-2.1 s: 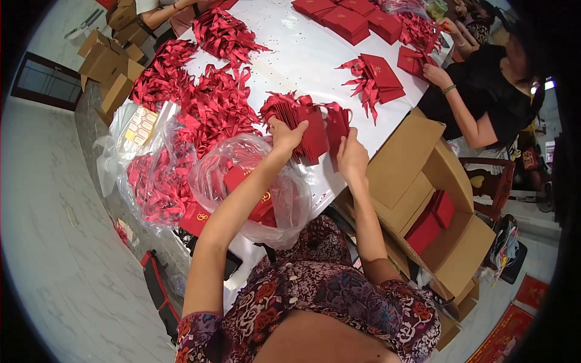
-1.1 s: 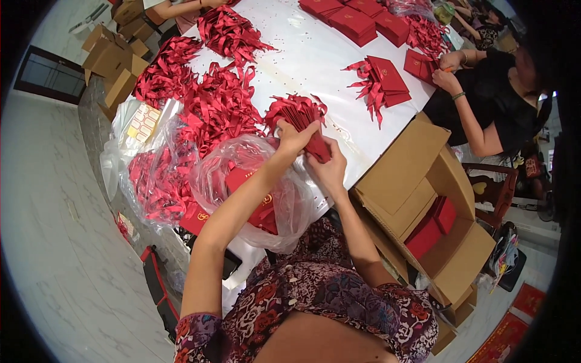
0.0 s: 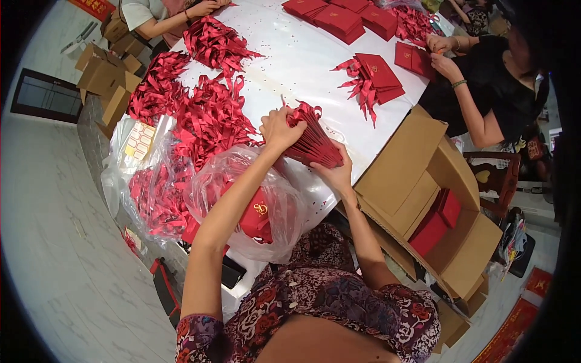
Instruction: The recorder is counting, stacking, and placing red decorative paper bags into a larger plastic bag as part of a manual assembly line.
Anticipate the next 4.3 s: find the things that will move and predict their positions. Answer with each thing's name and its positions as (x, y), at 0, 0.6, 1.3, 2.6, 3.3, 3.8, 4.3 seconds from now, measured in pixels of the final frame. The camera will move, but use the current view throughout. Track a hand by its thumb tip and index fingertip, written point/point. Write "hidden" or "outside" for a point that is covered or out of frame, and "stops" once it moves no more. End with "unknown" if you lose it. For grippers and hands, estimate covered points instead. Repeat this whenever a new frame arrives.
stack of red paper gift bags: (310, 139) (303, 139) (314, 141) (316, 145) (320, 127) (255, 133) (210, 194)
left hand: (299, 119)/(286, 111) (278, 110)/(280, 108) (310, 120)/(308, 112) (312, 132)/(308, 113) (309, 140)/(327, 114) (240, 182)/(207, 157) (193, 201)/(201, 187)
right hand: (310, 163)/(325, 140) (309, 164)/(321, 142) (309, 162)/(329, 141) (311, 161)/(328, 146) (318, 148)/(333, 123) (278, 158)/(280, 137) (227, 214)/(216, 211)

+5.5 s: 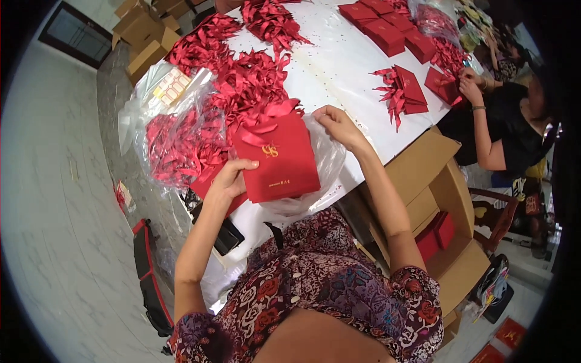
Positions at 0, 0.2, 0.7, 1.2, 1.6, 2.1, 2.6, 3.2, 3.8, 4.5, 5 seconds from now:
stack of red paper gift bags: (275, 158) (274, 162) (277, 166) (282, 162) (283, 161) (281, 159) (286, 160) (286, 161) (289, 160) (283, 161) (284, 160)
large clear plastic packing bag: (295, 177) (293, 177) (292, 176) (298, 174) (306, 176) (294, 176) (294, 176) (294, 176) (294, 176) (291, 171) (269, 170)
left hand: (255, 164)/(268, 151) (252, 170)/(266, 153) (254, 173)/(265, 154) (266, 169)/(270, 152) (269, 167)/(273, 151) (274, 164)/(279, 150) (282, 164)/(279, 147) (285, 166)/(277, 153) (283, 169)/(269, 151) (244, 130)/(245, 136) (227, 105)/(235, 108)
right hand: (315, 117)/(314, 116) (310, 121)/(314, 116) (303, 104)/(308, 110) (322, 148)/(327, 125) (337, 148)/(329, 147) (287, 158)/(279, 140) (287, 157)/(280, 130) (272, 151)/(268, 136) (281, 159)/(269, 138) (277, 161)/(266, 139) (276, 161)/(267, 138)

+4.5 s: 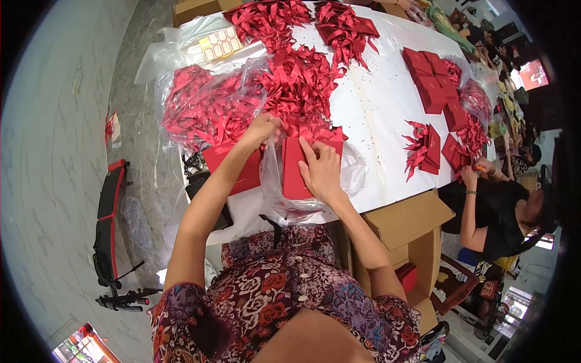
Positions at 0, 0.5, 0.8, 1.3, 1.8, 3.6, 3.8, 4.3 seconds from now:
stack of red paper gift bags: (309, 165) (310, 165) (308, 168) (314, 161) stops
large clear plastic packing bag: (311, 178) (312, 173) (322, 178) (314, 173) (309, 170) (338, 149) (335, 147) (333, 152)
left hand: (278, 119)/(276, 125) (286, 90)/(291, 97) (308, 138)/(311, 137) (317, 187)/(317, 146) (308, 187)/(318, 155) (310, 172)/(315, 155) (313, 174)/(317, 151) (318, 192)/(322, 178)
right hand: (302, 163)/(303, 139) (301, 162)/(304, 138) (298, 165)/(301, 146) (310, 160)/(310, 142) (339, 151)/(336, 151) (372, 177)/(373, 169) (358, 189)/(361, 177) (324, 173)/(323, 150)

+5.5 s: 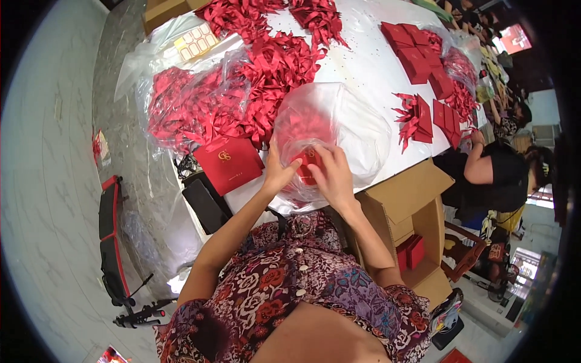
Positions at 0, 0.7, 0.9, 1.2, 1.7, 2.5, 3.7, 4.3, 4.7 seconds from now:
stack of red paper gift bags: (308, 154) (301, 150) (299, 144) (289, 114) (290, 119) (289, 110) (294, 107) (302, 107) (313, 104)
large clear plastic packing bag: (329, 145) (318, 146) (315, 140) (300, 110) (307, 113) (304, 107) (303, 104) (301, 103) (312, 106)
left hand: (299, 159)/(273, 132) (292, 161)/(291, 152) (290, 155)/(287, 144) (287, 125)/(287, 121) (288, 127)/(274, 111) (294, 116)/(261, 92) (296, 124)/(252, 99) (297, 117)/(246, 95) (209, 166)/(180, 163)
right hand: (318, 166)/(324, 146) (327, 154)/(328, 141) (329, 149)/(325, 138) (323, 111)/(307, 108) (338, 117)/(331, 112) (298, 105)/(304, 90) (298, 98)/(303, 78) (316, 143)/(312, 135) (238, 178)/(251, 154)

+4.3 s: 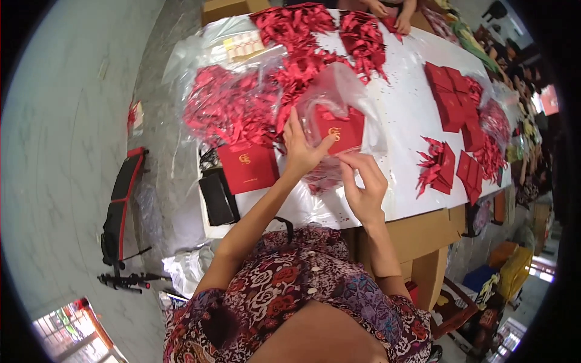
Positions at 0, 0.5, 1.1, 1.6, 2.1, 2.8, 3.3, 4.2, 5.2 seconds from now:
stack of red paper gift bags: (248, 165) (248, 166) (263, 168) (281, 176) (290, 180) (301, 184) (302, 186) (298, 193) (297, 195)
left hand: (332, 139)/(291, 107) (239, 162)/(213, 152) (258, 174)/(238, 160) (264, 179)/(265, 170) (259, 175)/(245, 159) (290, 183)/(291, 163) (293, 208)/(288, 163) (287, 201)/(287, 174) (285, 203)/(285, 180)
right hand: (343, 165)/(342, 157) (263, 180)/(280, 162) (272, 182)/(287, 169) (295, 200)/(305, 181) (303, 202)/(315, 186) (297, 205)/(319, 186) (299, 203)/(319, 184) (318, 212)/(335, 204) (313, 209)/(325, 203)

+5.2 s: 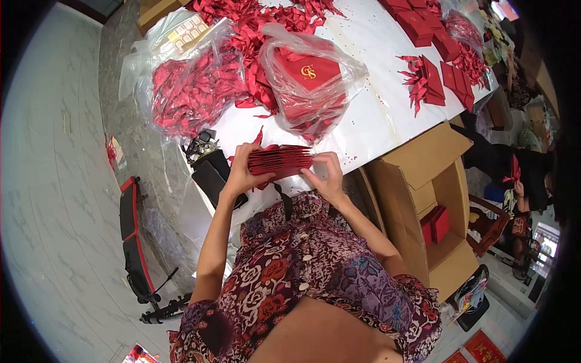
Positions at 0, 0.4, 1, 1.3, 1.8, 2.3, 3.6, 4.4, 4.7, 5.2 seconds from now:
stack of red paper gift bags: (280, 162) (279, 161) (252, 125) (198, 102) (179, 111) (179, 120) (192, 126) (197, 124) (210, 146) (242, 206)
small bunch of red paper gift bags: hidden hidden hidden hidden outside outside outside outside outside (208, 197)
left hand: (272, 175)/(262, 150) (272, 173)/(263, 150) (219, 152)/(187, 142) (193, 124)/(193, 109) (171, 124)/(174, 113) (172, 132)/(174, 126) (184, 139)/(187, 132) (186, 138)/(189, 132) (201, 158)/(204, 149) (223, 193)/(232, 179)
right hand: (304, 170)/(315, 159) (301, 167)/(316, 141) (273, 136)/(279, 117) (224, 100)/(230, 82) outside outside outside outside outside (241, 175)/(230, 180)

